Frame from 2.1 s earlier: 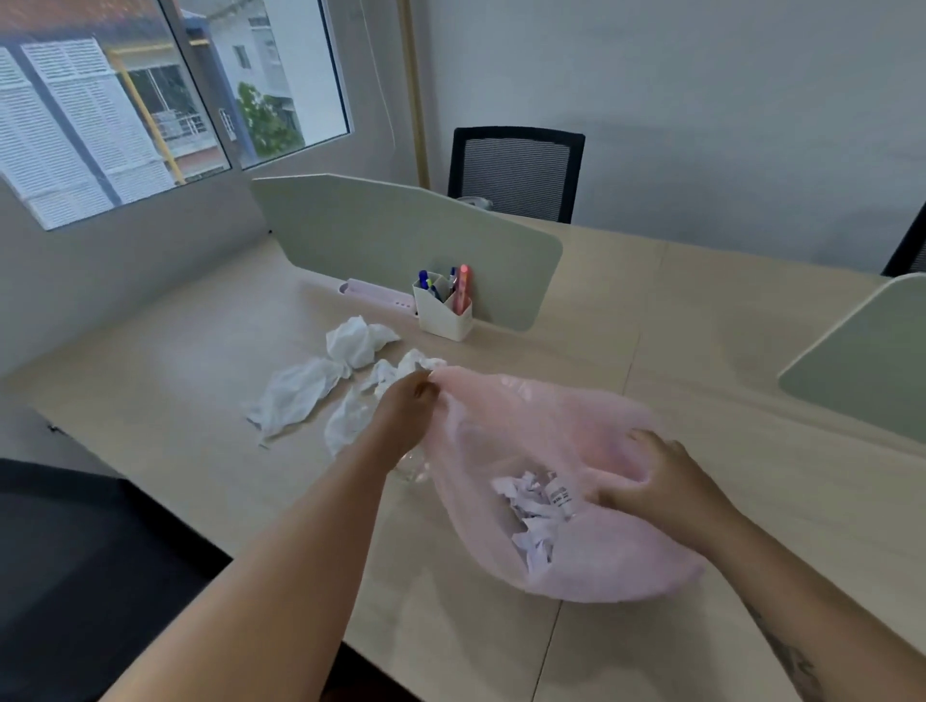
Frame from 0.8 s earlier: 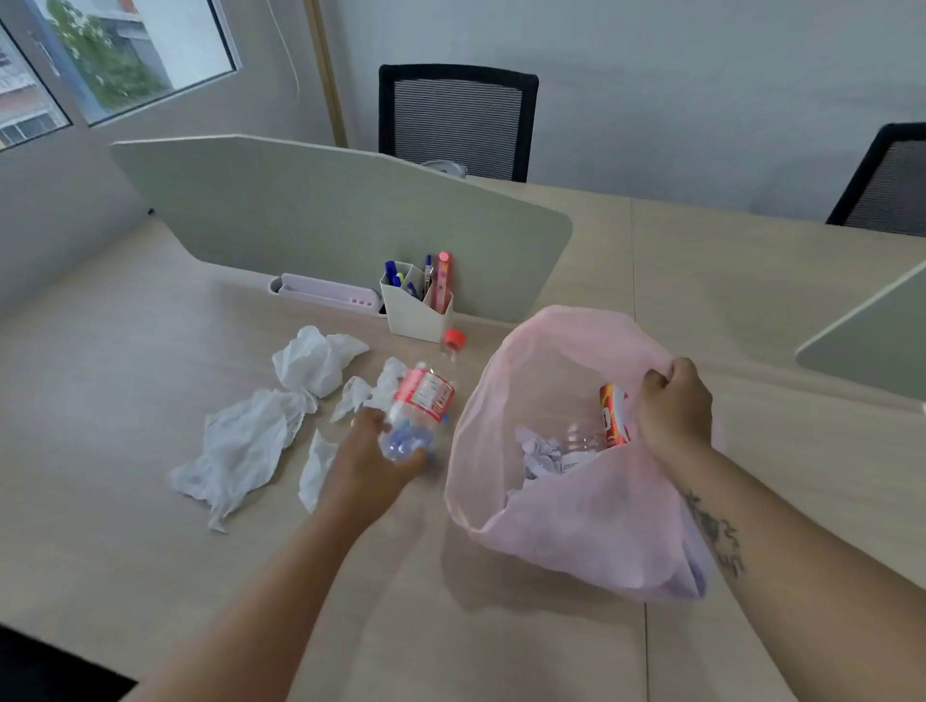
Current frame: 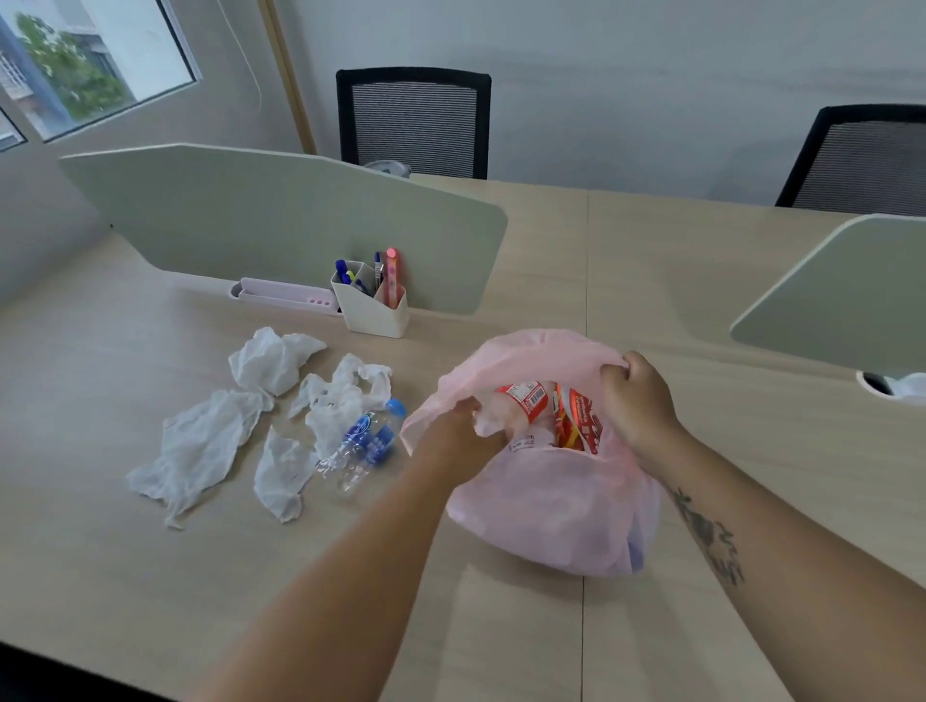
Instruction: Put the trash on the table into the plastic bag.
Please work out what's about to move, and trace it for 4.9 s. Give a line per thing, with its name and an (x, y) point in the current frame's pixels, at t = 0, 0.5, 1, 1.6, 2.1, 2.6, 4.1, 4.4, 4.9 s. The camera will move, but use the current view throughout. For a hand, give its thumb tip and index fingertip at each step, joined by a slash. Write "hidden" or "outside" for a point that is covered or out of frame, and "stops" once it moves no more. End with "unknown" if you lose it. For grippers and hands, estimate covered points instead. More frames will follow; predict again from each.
pink plastic bag: (547, 463) (517, 471) (511, 471) (520, 466) (497, 459) (505, 464) (513, 463) (517, 464) (517, 455)
plastic bottle with red cap and label: (518, 405) (459, 404) stops
plastic bottle with blue cap and label: (363, 446) (366, 426) (359, 422) (477, 421) (453, 411) stops
small white tissue: (282, 472) (282, 472) (282, 472) (282, 472) (282, 472) (272, 483) (500, 448) (500, 448) hidden
twisted white tissue: (336, 405) (336, 405) (336, 405) (336, 405) (336, 405) (330, 411) (405, 422) stops
small crumpled white tissue: (368, 376) (368, 376) (368, 376) (368, 376) (368, 376) (368, 376) (368, 376) (366, 394) (524, 415)
left hand: (511, 429)/(477, 403) (413, 432)/(400, 418) (349, 452)/(324, 418) (476, 432)/(458, 418) (344, 448)/(293, 414) (336, 442)/(321, 450) (386, 390)/(362, 351) (361, 398)/(354, 393) (496, 444)/(500, 424)
right hand: (619, 370)/(606, 379) (566, 379)/(557, 381) (549, 373)/(560, 389) (559, 358)/(557, 358) (499, 370)/(494, 370) (515, 372)/(510, 374) (530, 364)/(529, 373) (541, 372)/(537, 380) (559, 343)/(552, 349)

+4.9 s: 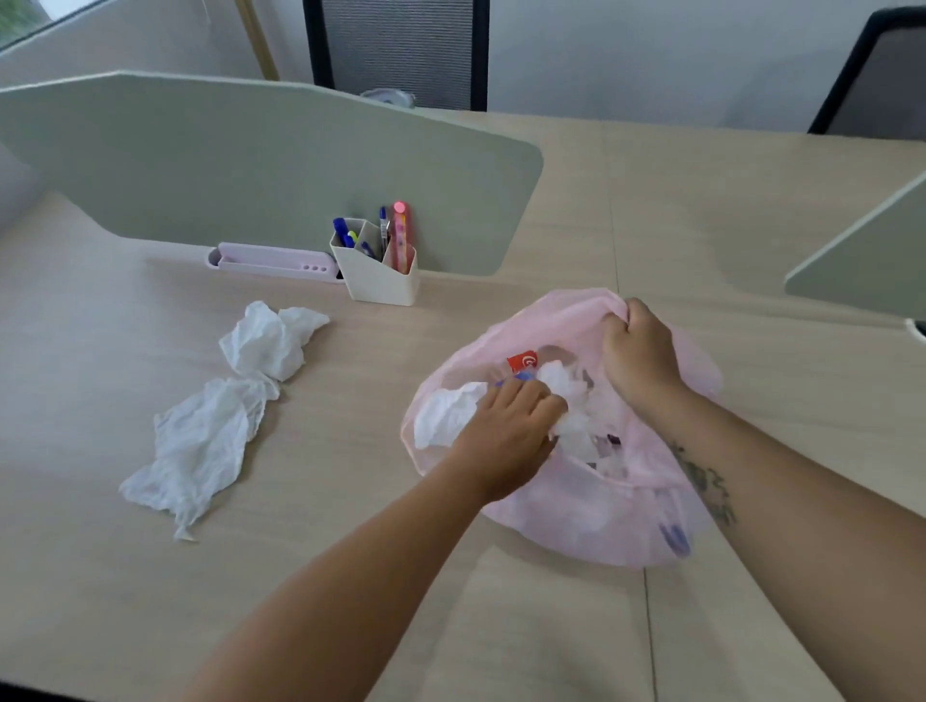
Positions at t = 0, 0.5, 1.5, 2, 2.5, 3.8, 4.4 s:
pink plastic bag: (572, 441) (557, 448) (511, 429) (525, 433) (514, 427) (519, 439) (505, 363)
small crumpled white tissue: (561, 388) (496, 434) (496, 434) hidden hidden hidden hidden
large white tissue: (198, 449) (198, 449) (370, 390) (486, 416) (486, 416) (486, 416) hidden
balled-up white tissue: (269, 340) (269, 340) (269, 340) (269, 340) (276, 333) (460, 393) hidden
left hand: (551, 433)/(550, 408) (427, 446)/(407, 372) (372, 402)/(363, 396) (471, 440)/(455, 358) (333, 352)/(299, 328) (373, 375)/(365, 381) (342, 244)/(362, 281)
right hand: (619, 312)/(606, 318) (527, 335)/(519, 341) (486, 324)/(481, 332) (528, 319)/(524, 333) (519, 318)/(507, 316) (581, 341)/(567, 354) (617, 246)/(632, 287)

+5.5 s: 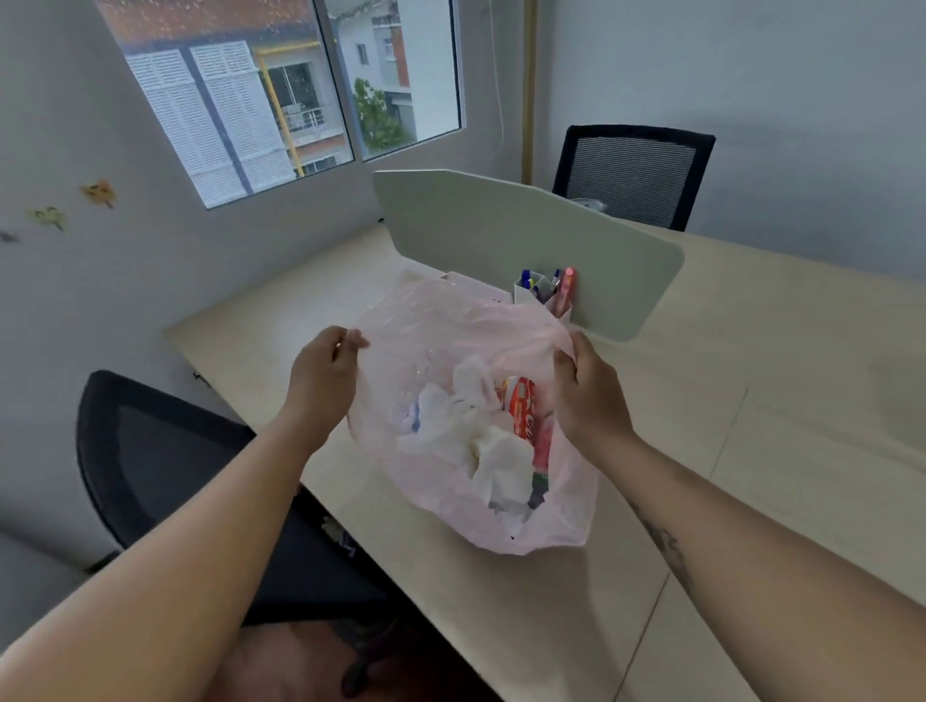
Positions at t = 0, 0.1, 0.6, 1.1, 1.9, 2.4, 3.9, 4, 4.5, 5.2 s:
pink plastic bag: (470, 412) (463, 436) (423, 507) (430, 493) (464, 413) (445, 406) stops
black mesh office chair: (217, 499) (217, 499) (217, 499) (215, 509) (157, 606) (112, 666) (307, 524) stops
wad of yellow and white paper scraps: hidden hidden hidden hidden (268, 585) (268, 585) (268, 585) (268, 585) (181, 592) (231, 549)
wad of white and lavender paper: hidden hidden hidden hidden (370, 581) (370, 581) (370, 581) (370, 581) (321, 677) (345, 597)
small pale yellow paper ball: hidden hidden hidden hidden (245, 584) (245, 584) (245, 584) (245, 584) (164, 592) (216, 549)
left hand: (349, 328)/(367, 344) (345, 352)/(363, 365) (306, 474)/(299, 467) (203, 549)/(193, 525) (125, 616)/(91, 555) (176, 693)/(140, 644) outside/(271, 691) outside/(259, 694) (268, 637)/(245, 629) (287, 585)/(284, 560)
right hand: (560, 347)/(549, 350) (537, 365)/(524, 364) (430, 466)/(424, 428) (393, 521)/(390, 477) (422, 462)/(416, 427) outside/(295, 683) (357, 603)/(355, 593) (320, 616)/(321, 602) (311, 676)/(306, 649) (339, 656)/(339, 610)

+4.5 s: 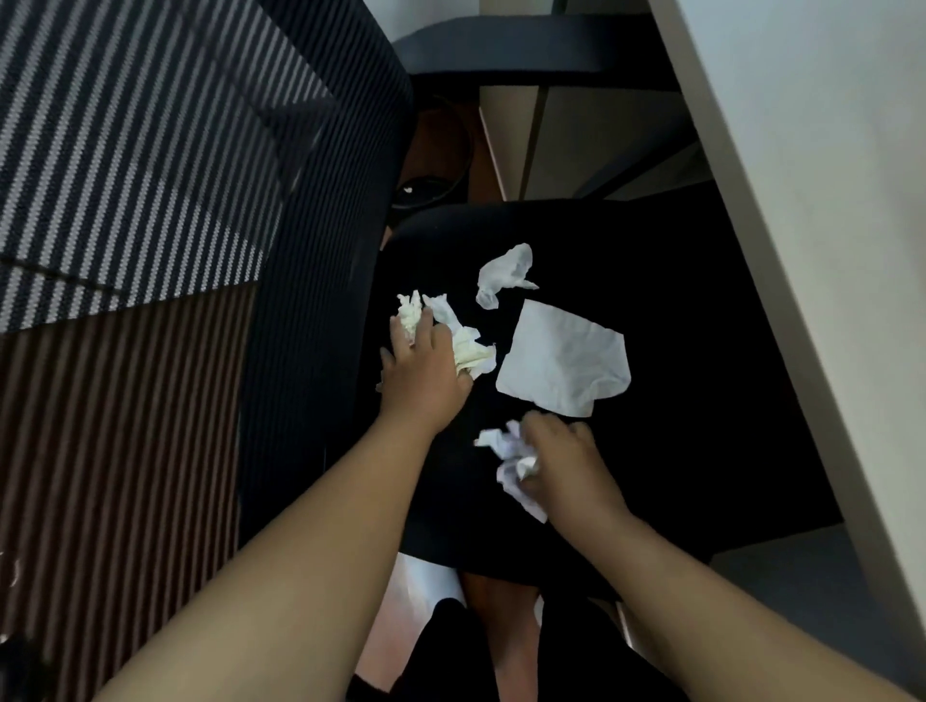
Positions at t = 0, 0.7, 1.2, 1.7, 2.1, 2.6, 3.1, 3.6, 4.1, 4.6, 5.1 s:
wad of yellow and white paper scraps: (446, 336) (519, 264) (536, 275) hidden hidden outside outside outside hidden outside hidden
wad of white and lavender paper: (512, 460) (570, 383) (586, 377) (776, 409) hidden outside hidden hidden hidden hidden hidden
small pale yellow paper ball: (409, 308) (482, 234) (493, 238) hidden hidden outside outside stops
left hand: (466, 373)/(440, 342) (510, 323)/(515, 281) (513, 329)/(509, 301) (637, 280)/(607, 232) outside outside unknown
right hand: (514, 471)/(518, 433) (546, 458)/(563, 401) (560, 411)/(576, 366) (641, 458)/(726, 382) unknown

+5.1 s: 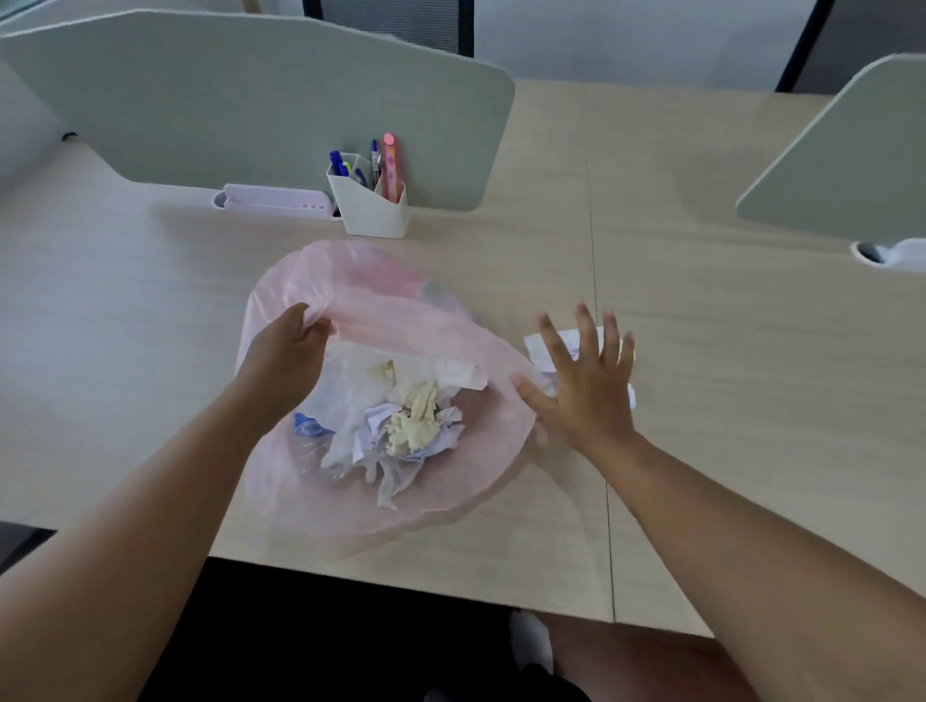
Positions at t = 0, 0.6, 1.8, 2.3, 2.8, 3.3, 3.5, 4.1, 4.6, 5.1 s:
pink plastic bag: (379, 384) (385, 382) (378, 374) (373, 372) (355, 371) (383, 362) (385, 361) (364, 353) (368, 362) (349, 310)
wad of white and lavender paper: (572, 355) (590, 353) (353, 361) (361, 355) (361, 355) (361, 355) (361, 355) (361, 355) (361, 355) hidden
small pale yellow paper ball: (507, 369) (507, 369) hidden hidden (498, 364) (421, 377) (337, 386) (359, 385) (359, 385) hidden
left hand: (319, 315)/(330, 329) (341, 322)/(348, 335) (293, 304)/(301, 348) (278, 288)/(282, 320) (215, 313)/(238, 354) (304, 268)/(324, 305) (283, 282)/(296, 315) (280, 306)/(271, 310) (281, 411)/(255, 406) (131, 243)/(159, 276)
right hand: (515, 375)/(543, 312) (569, 410)/(575, 403) (364, 427)/(352, 384) (504, 442)/(525, 368) (489, 383)/(493, 339) (407, 386)/(410, 353) (336, 408)/(336, 348) (433, 378)/(444, 326) (541, 348)/(525, 353) (578, 185)/(557, 194)

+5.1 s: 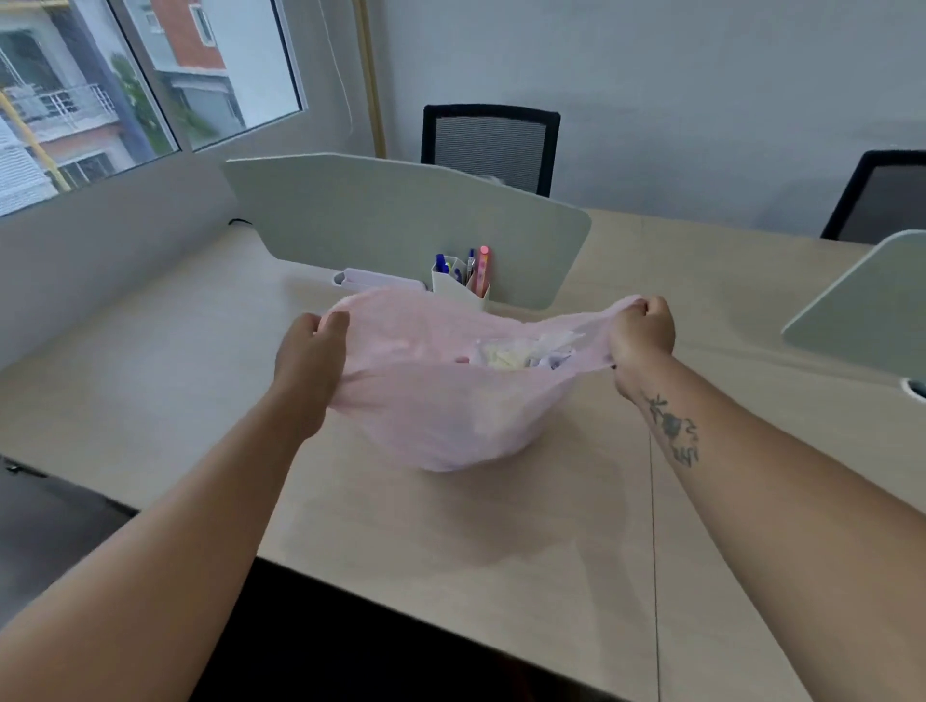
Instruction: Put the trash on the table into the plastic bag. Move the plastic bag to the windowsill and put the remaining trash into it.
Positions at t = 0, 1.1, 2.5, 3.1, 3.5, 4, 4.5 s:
pink plastic bag: (456, 376) (367, 519) (407, 507) (407, 481) (341, 383) outside hidden
black mesh office chair: (333, 644) outside (206, 696) (133, 635) (133, 635) (133, 635) hidden
left hand: (334, 311)/(342, 334) outside outside (278, 448)/(271, 449) (121, 278)/(147, 293) unknown
right hand: (644, 305)/(626, 310) (366, 458)/(363, 475) (481, 388)/(474, 398) (511, 346)/(508, 363) (531, 238)/(525, 265) outside unknown

